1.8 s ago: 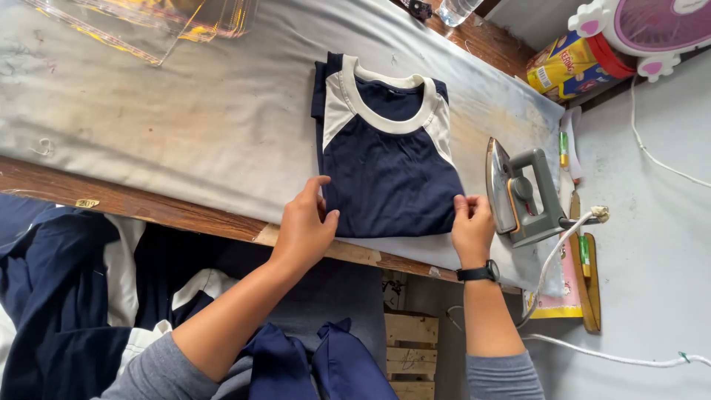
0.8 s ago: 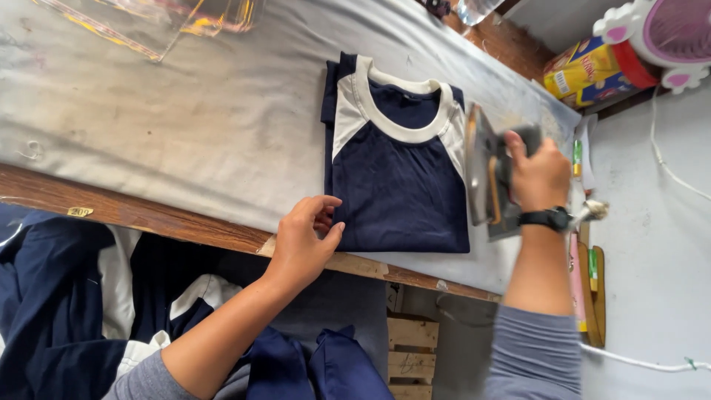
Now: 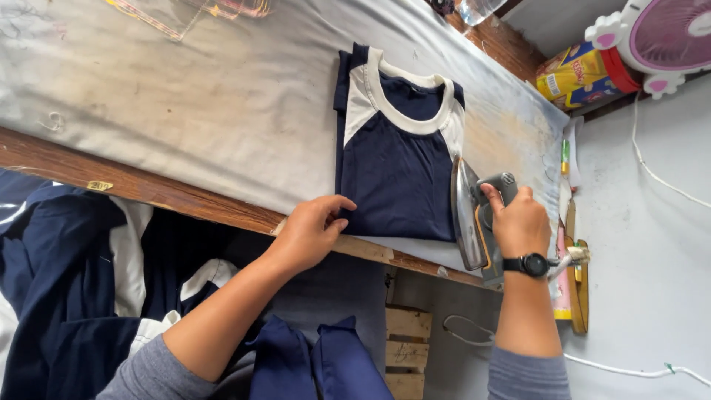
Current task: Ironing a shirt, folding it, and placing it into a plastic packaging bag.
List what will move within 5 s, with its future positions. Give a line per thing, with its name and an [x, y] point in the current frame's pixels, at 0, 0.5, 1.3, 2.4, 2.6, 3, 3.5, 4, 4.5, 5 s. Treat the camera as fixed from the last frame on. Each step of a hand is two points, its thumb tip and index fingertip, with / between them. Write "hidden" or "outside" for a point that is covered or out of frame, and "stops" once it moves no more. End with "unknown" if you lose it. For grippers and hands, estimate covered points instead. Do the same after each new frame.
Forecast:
grey electric iron: [480, 220] [413, 189] [383, 126] [387, 221] [402, 229] [415, 182] [391, 215] [453, 225] [459, 153] [470, 199]
left hand: [342, 222]/[351, 206] [340, 225]/[348, 210] [339, 228]/[347, 217] [335, 229]/[326, 215] [335, 229]/[325, 217] [338, 231]/[327, 222] [325, 211]/[315, 214] [383, 143]/[379, 113] [399, 168]/[369, 124] [399, 171]/[368, 124]
right hand: [483, 184]/[516, 205] [404, 168]/[444, 172] [373, 96]/[416, 104] [379, 216]/[423, 211] [402, 229]/[442, 223] [415, 187]/[447, 168] [385, 228]/[416, 204] [447, 205]/[483, 212] [463, 115]/[492, 130] [475, 166]/[506, 185]

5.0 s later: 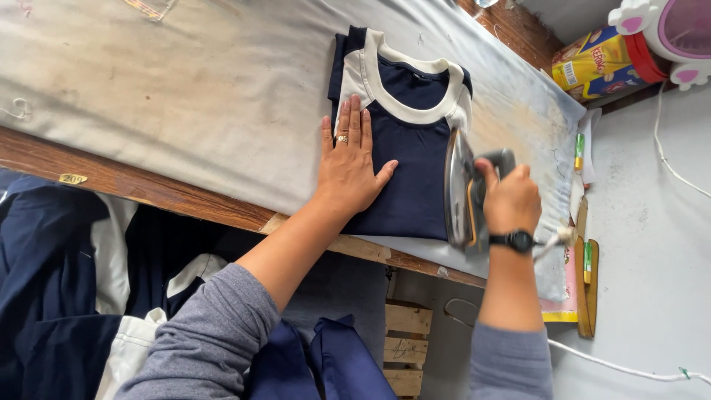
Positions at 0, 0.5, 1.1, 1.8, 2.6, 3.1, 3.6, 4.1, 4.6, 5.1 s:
navy T-shirt with white collar and shoulders: [404, 144] [404, 144] [404, 144] [390, 182] [399, 181] [405, 174] [374, 186] [376, 183] [380, 179] [370, 185]
grey electric iron: [472, 194] [475, 217] [553, 195] [549, 200] [549, 200] [549, 200] [549, 200] [549, 200] [535, 184] [446, 192]
left hand: [397, 163]/[365, 112] [394, 166]/[364, 115] [347, 238]/[373, 224] [394, 217]/[395, 214] [432, 79]/[433, 103] [447, 86]/[443, 90] [431, 93]/[428, 91] [431, 89]/[440, 67] [429, 93]/[440, 69] [425, 87]/[436, 69]
right hand: [479, 159]/[512, 180] [476, 183]/[510, 205] [507, 196]/[530, 182] [456, 222]/[459, 218] [464, 223]/[466, 217] [470, 227]/[469, 227] [457, 204]/[464, 186] [481, 193]/[506, 178] [539, 162]/[569, 183] [442, 172]/[477, 190]

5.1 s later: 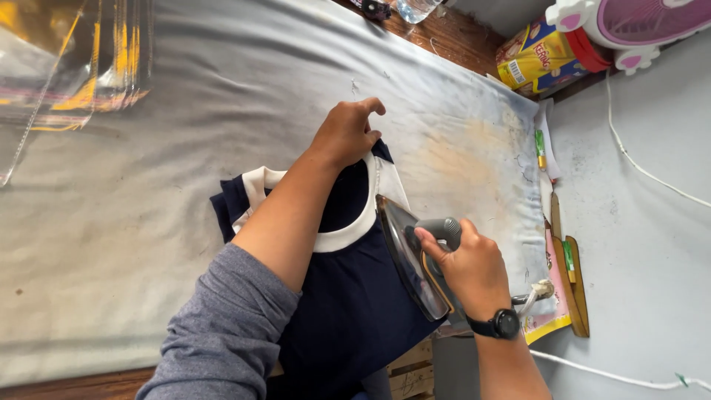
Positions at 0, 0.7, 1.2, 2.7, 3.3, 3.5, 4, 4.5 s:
navy T-shirt with white collar and shoulders: [339, 264] [347, 262] [343, 262] [344, 239] [339, 237] stops
grey electric iron: [422, 258] [422, 229] [416, 206] [455, 285] [322, 343] [301, 304] [299, 324] [407, 287]
left hand: [374, 134]/[381, 113] [374, 133]/[382, 114] [365, 118]/[370, 106] [238, 174]/[234, 169] [229, 164]/[222, 168] [225, 160]/[220, 164] [224, 156]/[217, 160] [225, 162]/[219, 168]
right hand: [414, 238]/[454, 246] [414, 197]/[452, 214] [406, 167]/[443, 180] [451, 245]/[483, 268] [307, 325]/[361, 313] [279, 270]/[331, 263] [273, 292]/[321, 283] [397, 248]/[435, 251]

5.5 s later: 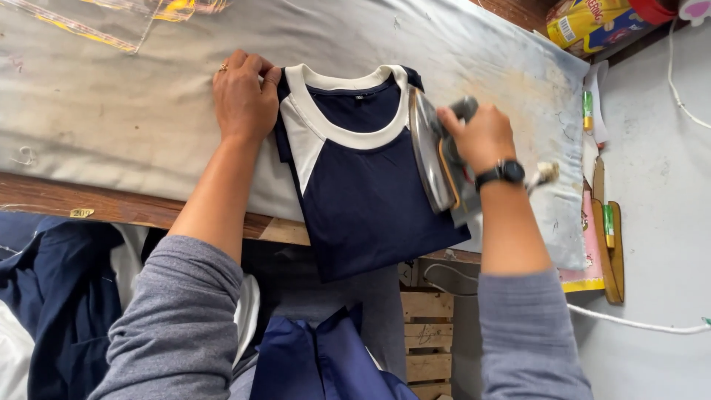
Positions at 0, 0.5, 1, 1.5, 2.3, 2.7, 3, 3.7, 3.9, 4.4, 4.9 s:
navy T-shirt with white collar and shoulders: [367, 172] [367, 172] [367, 172] [367, 172] [370, 162] [388, 246] [365, 251] [357, 255] [342, 253] [441, 162] [439, 165]
grey electric iron: [441, 153] [546, 171] [553, 186] stops
clear plastic packaging bag: hidden hidden outside outside [163, 76] [163, 76] [163, 76] [163, 76] [163, 76] [169, 85] [203, 118]
left hand: [274, 72]/[270, 77] [276, 72]/[273, 76] [269, 78]/[263, 74] [146, 71]/[156, 72] [349, 249]/[320, 240] [292, 314]/[314, 266] [342, 333]/[333, 289] [293, 342]/[319, 299] [273, 337]/[329, 294] [138, 203]/[147, 180] [258, 230]/[250, 225]
right hand: [439, 110]/[462, 131] [530, 155]/[569, 166] [439, 164]/[470, 140] [397, 176]/[416, 144] [421, 193]/[448, 172] [444, 311]/[445, 288] [382, 386]/[403, 301] [413, 256]/[379, 267] [383, 243]/[363, 254] [482, 206]/[479, 192] [463, 203]/[462, 188]

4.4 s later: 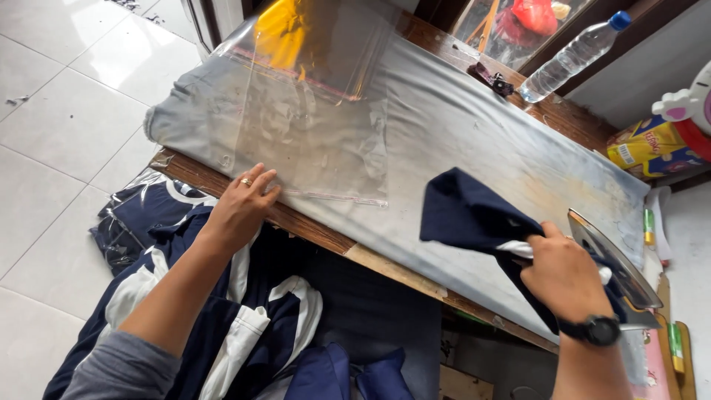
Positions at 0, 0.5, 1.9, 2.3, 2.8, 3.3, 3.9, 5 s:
navy T-shirt with white collar and shoulders: [500, 233] [497, 239] [494, 240] [494, 242] [492, 241] [523, 246] [434, 330] [449, 253]
clear plastic packaging bag: [313, 133] [334, 156] [355, 162] [360, 168] [356, 166] [357, 173] [370, 200] [448, 203]
left hand: [265, 205]/[278, 191] [345, 243]/[341, 238] [350, 233]/[354, 234] [348, 240]/[353, 242] [375, 249]/[353, 238] [334, 258]/[348, 223] [338, 285]/[373, 234] [421, 285]/[449, 262]
right hand: [536, 270]/[534, 259] [517, 270]/[517, 259] [505, 265]/[518, 260] [503, 265]/[517, 259] [505, 265]/[517, 259] [536, 268]/[543, 258] [447, 342]/[425, 313] [464, 272]/[466, 242]

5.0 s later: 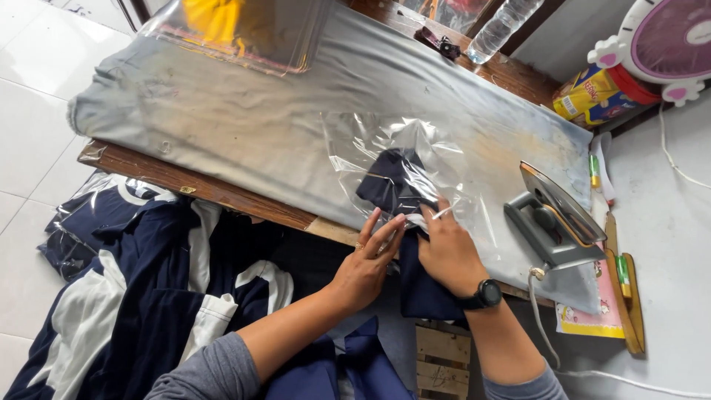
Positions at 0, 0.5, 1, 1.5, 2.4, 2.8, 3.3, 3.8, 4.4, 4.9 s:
navy T-shirt with white collar and shoulders: [409, 222] [396, 204] [411, 194] [400, 195] [377, 201] [376, 199] [382, 202] [377, 205] [377, 208] [378, 211]
clear plastic packaging bag: [400, 172] [396, 160] [394, 155] [394, 158] [364, 160] [361, 162] [360, 167] [360, 170] [364, 173] [365, 176]
left hand: [382, 257]/[406, 229] [372, 248]/[398, 212] [366, 257]/[393, 219] [367, 260]/[395, 223] [364, 267]/[393, 245] [369, 263]/[394, 247] [362, 268]/[372, 269] [363, 277]/[349, 283] [347, 272]/[363, 274] [339, 276]/[354, 275]
right hand: [423, 238]/[422, 209] [420, 190]/[411, 177] [450, 182]/[464, 160] [403, 180]/[410, 163] [366, 162]/[398, 132] [369, 162]/[390, 131] [411, 242]/[426, 208] [471, 248]/[463, 243] [451, 253]/[467, 250] [455, 238]/[468, 223]

